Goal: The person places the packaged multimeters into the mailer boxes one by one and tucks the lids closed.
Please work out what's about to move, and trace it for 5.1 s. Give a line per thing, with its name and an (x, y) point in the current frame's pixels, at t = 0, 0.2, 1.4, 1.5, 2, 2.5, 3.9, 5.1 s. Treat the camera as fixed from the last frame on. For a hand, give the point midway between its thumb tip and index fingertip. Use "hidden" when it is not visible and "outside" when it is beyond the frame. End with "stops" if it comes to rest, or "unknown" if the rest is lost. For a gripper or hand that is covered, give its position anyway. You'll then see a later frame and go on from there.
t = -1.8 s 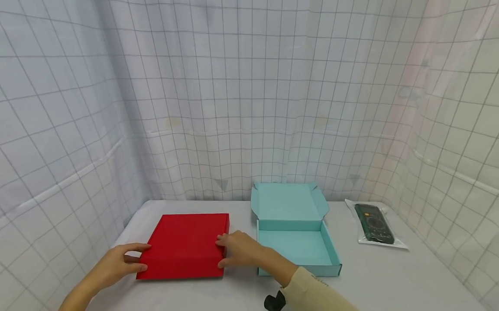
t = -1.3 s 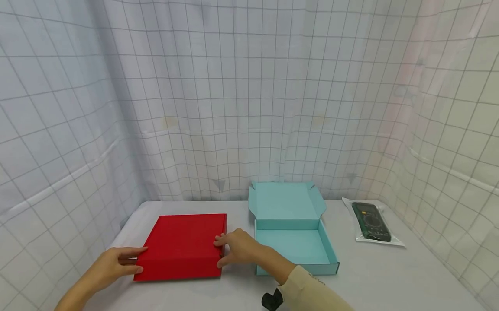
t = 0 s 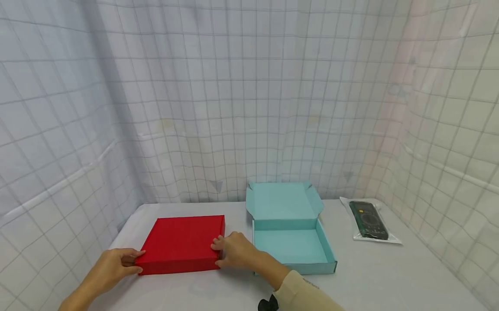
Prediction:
red mailer box: (183, 244) (183, 244) (188, 230) stops
left hand: (136, 263) (136, 262) (139, 243) (139, 243) (139, 239) (145, 227) (176, 211) (198, 214)
right hand: (205, 254) (205, 254) (206, 239) (206, 239) (208, 236) (212, 228) (242, 212) (267, 210)

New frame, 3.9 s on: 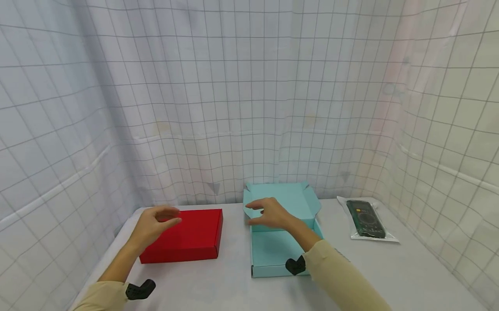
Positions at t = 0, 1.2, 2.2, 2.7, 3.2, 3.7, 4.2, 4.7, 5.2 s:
left hand: (173, 214) (196, 217) (216, 223) (228, 225) (237, 230) (243, 236) (245, 240) stops
right hand: (239, 214) (264, 211) (279, 213) (292, 212) (305, 210) (321, 209) (332, 209) (345, 210) (354, 215)

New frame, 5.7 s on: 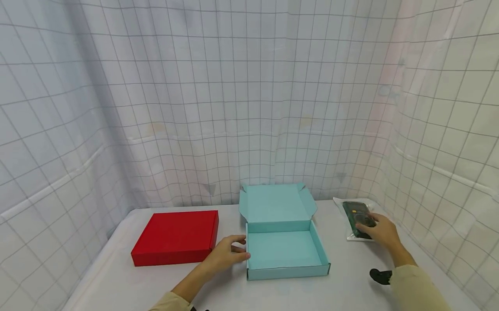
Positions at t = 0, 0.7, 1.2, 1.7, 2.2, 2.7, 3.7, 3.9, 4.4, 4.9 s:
green multimeter in plastic bag: (359, 218) (358, 217) (360, 216) (367, 212) (367, 209) (366, 205) (357, 201) (353, 202) (346, 204) (339, 204)
right hand: (354, 219) (353, 222) (357, 223) (365, 218) (367, 216) (366, 212) (358, 208) (354, 209) (348, 210) (341, 209)

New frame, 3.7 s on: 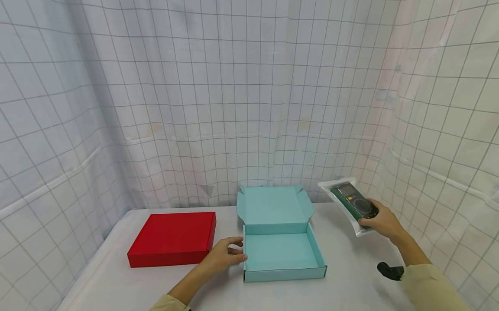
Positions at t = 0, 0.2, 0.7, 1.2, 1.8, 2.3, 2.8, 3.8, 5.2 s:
green multimeter in plastic bag: (353, 203) (349, 205) (342, 206) (335, 206) (327, 207) (321, 210) (314, 212) (298, 230) (286, 244)
right hand: (355, 210) (351, 212) (344, 213) (337, 211) (332, 211) (326, 212) (320, 215) (303, 227) (291, 239)

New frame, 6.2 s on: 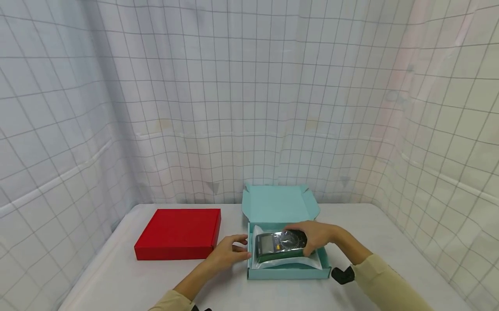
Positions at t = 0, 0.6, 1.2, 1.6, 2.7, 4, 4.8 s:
left hand: (242, 245) (242, 245) (242, 245) (242, 245) (242, 245) (230, 202) (240, 203)
right hand: (285, 241) (284, 243) (284, 246) (285, 247) (285, 224) (303, 189) (303, 200)

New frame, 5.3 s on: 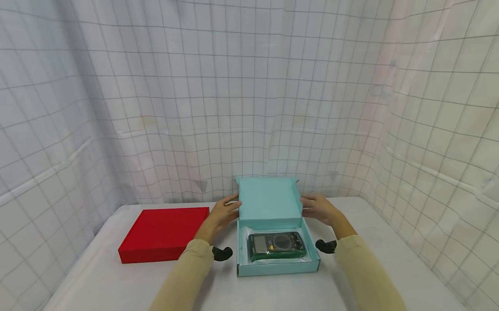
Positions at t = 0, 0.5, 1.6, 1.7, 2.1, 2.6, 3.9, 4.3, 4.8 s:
left hand: (232, 199) (232, 200) (233, 203) (233, 202) (234, 204) (235, 210) (233, 223) (228, 215) (230, 215)
right hand: (293, 199) (292, 200) (293, 201) (293, 201) (293, 203) (294, 205) (296, 216) (303, 211) (302, 211)

